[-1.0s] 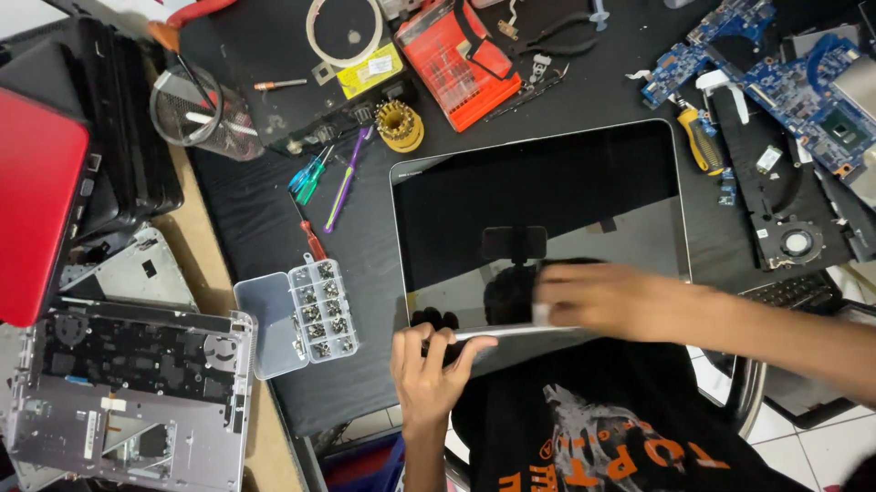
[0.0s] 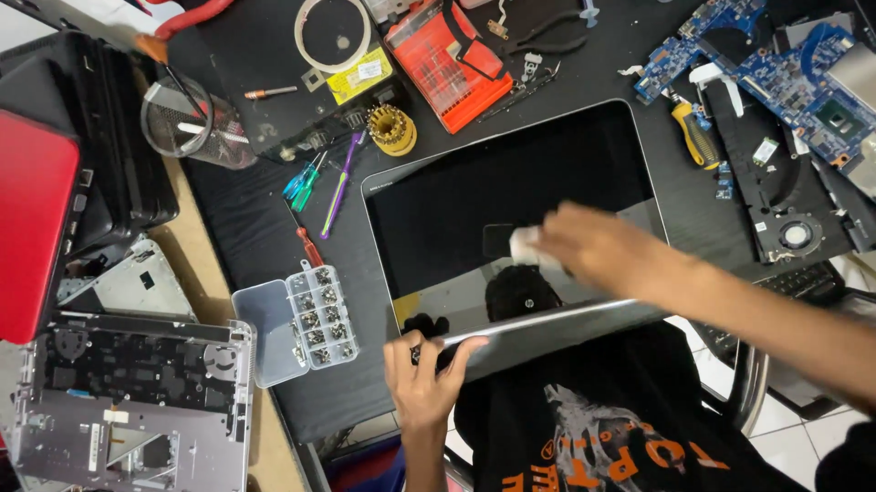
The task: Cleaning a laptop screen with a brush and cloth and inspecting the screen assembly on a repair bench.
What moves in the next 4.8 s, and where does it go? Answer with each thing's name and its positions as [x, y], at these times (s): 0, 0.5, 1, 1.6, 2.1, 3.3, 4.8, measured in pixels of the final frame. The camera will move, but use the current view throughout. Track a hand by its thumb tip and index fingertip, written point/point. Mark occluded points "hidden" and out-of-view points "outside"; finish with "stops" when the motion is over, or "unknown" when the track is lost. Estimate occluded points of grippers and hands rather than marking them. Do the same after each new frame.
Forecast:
laptop screen assembly: [513, 225] [517, 224] [511, 230] [509, 232] [515, 228] [517, 231] [501, 240]
white cleaning cloth: [528, 246] [577, 266] [626, 286] [606, 297] [611, 153] [677, 231] [601, 85]
left hand: [486, 338]/[441, 350] [483, 336]/[436, 360] [482, 339]/[436, 369] [515, 348]/[468, 341] [523, 327]/[559, 303] [557, 324]/[539, 330] [503, 292]/[486, 293]
right hand: [577, 249]/[533, 246] [434, 338]/[432, 330] [699, 275]/[623, 303] [666, 303]/[601, 302] [622, 141]/[603, 147] [733, 244]/[683, 246] [608, 279]/[584, 267]

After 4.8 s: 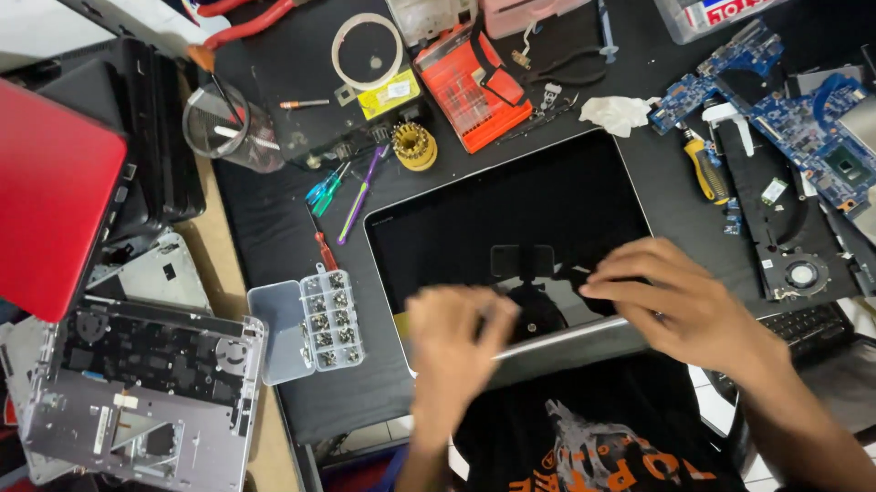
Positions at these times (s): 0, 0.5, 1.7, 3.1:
purple toothbrush: [361, 194] [366, 185] [622, 310] [648, 302]
left hand: [510, 307]/[494, 307] [355, 212]/[350, 207] [643, 337]/[623, 308] [578, 336]/[569, 332]
right hand: [612, 301]/[590, 288] [727, 300]/[716, 312] [689, 313]/[670, 295] [654, 296]/[658, 276]

